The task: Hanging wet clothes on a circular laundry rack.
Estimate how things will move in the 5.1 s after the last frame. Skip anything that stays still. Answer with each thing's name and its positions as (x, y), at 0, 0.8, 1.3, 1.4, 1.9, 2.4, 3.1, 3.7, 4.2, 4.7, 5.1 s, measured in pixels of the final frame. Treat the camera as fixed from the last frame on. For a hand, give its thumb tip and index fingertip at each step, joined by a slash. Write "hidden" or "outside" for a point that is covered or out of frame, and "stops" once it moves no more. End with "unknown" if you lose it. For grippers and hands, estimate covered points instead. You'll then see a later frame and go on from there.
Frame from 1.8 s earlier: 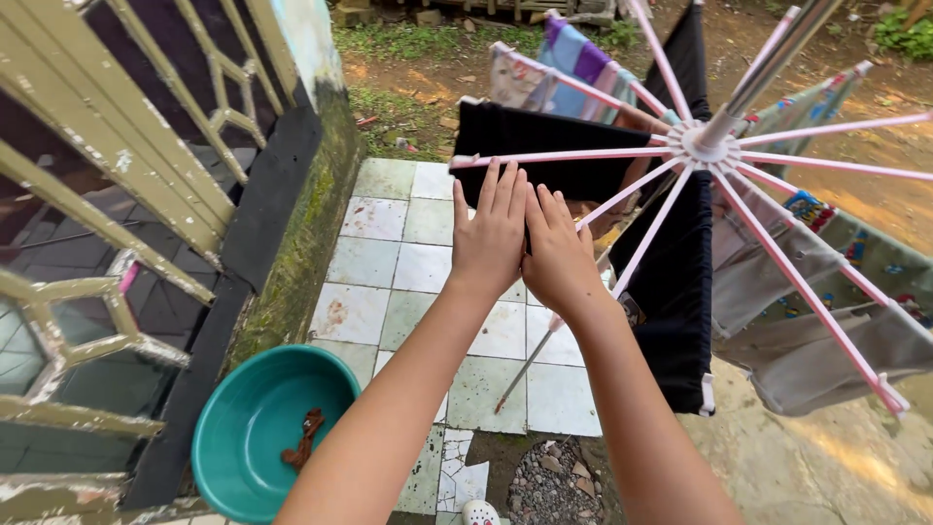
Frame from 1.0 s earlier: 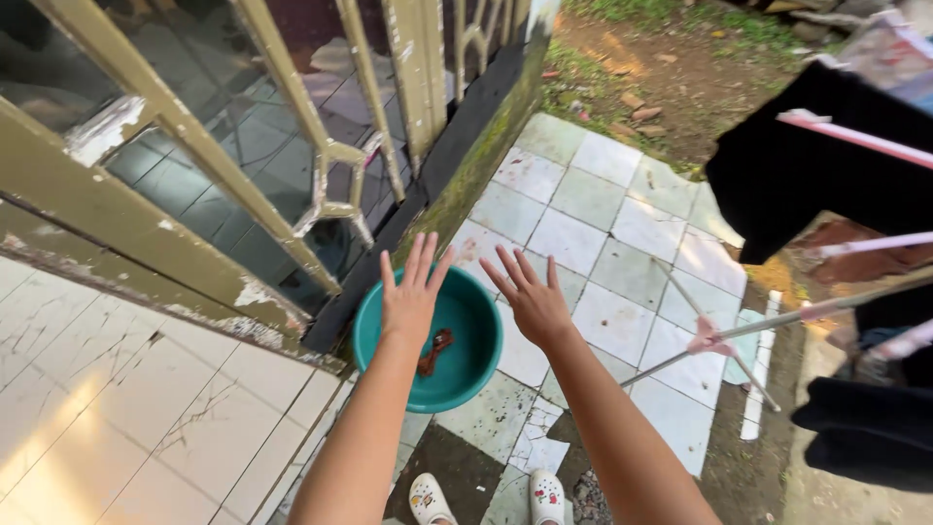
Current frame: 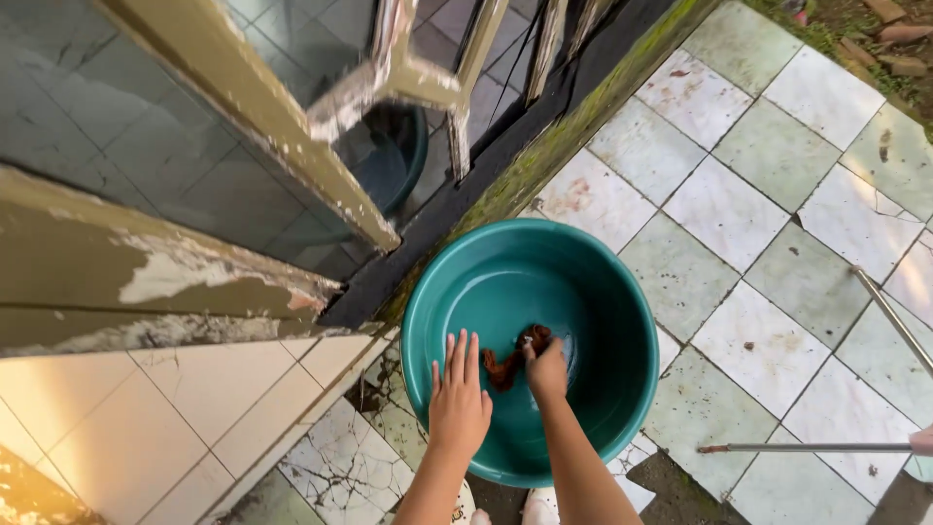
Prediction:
small brown garment: (515, 359) (599, 371) outside outside outside hidden hidden hidden outside outside outside
left hand: (480, 392)/(469, 337) (567, 389)/(578, 384) outside outside outside unknown
right hand: (527, 346)/(548, 340) (628, 420)/(628, 384) outside outside unknown

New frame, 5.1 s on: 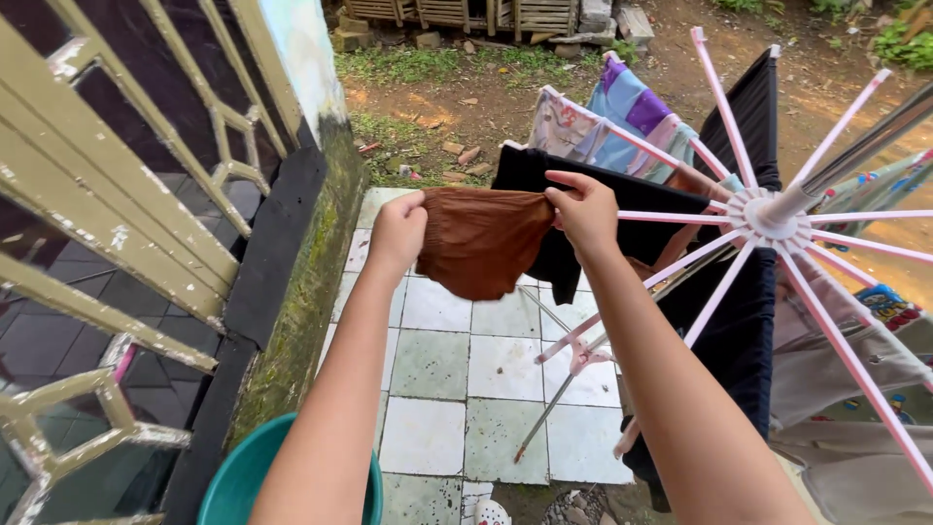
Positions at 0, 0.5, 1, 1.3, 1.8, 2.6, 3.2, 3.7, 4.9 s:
small brown garment: (483, 239) (573, 235) (604, 262) (599, 277) (583, 304) (545, 289) stops
pink circular laundry rack: (770, 220) (759, 204) (759, 218) (750, 221) (741, 226) (749, 207) (771, 191) (814, 168) outside
left hand: (422, 205)/(430, 201) (507, 201)/(505, 199) (507, 267)/(514, 271) (529, 297)/(529, 290) (519, 315)/(520, 312) (547, 237)/(559, 233) (798, 187)/(792, 149) (859, 142)/(856, 121) outside
right hand: (545, 192)/(544, 175) (627, 198)/(630, 183) (507, 295)/(551, 274) (496, 308)/(552, 301) (498, 325)/(534, 330) (582, 273)/(609, 279) (753, 188)/(766, 176) (817, 160)/(824, 160) outside

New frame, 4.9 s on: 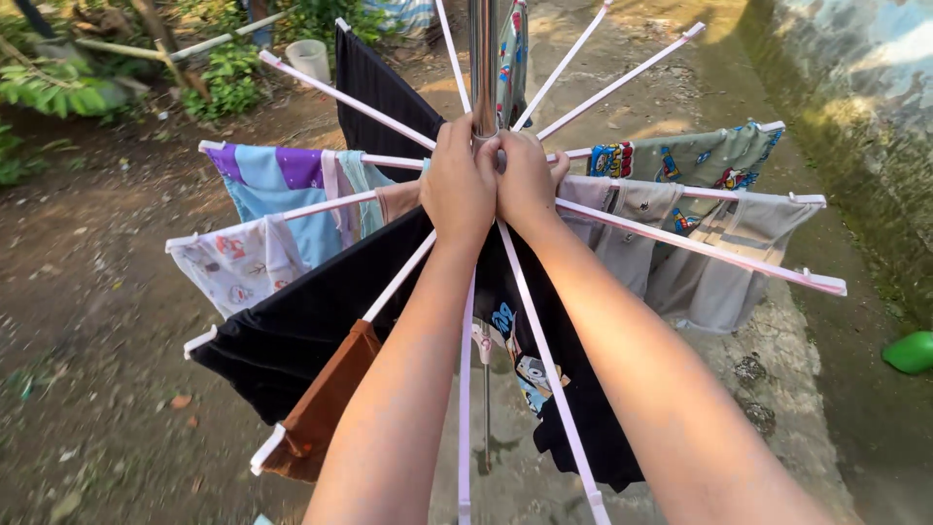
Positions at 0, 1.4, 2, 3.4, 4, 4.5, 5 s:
pink circular laundry rack: (487, 178) (461, 55) (428, 11) (397, 18) (356, 21) (329, 29) (322, 19)
left hand: (494, 137)/(479, 113) (463, 49)/(456, 32) (431, 32)/(416, 8) (400, 28)/(379, 19) (353, 38)/(341, 35) (320, 50)/(303, 40) (341, 67)/(315, 46)
right hand: (490, 148)/(495, 146) (457, 62)/(458, 56) (433, 44)/(434, 24) (451, 47)/(428, 28) (405, 49)/(384, 33) (370, 47)/(346, 32) (356, 54)/(341, 40)

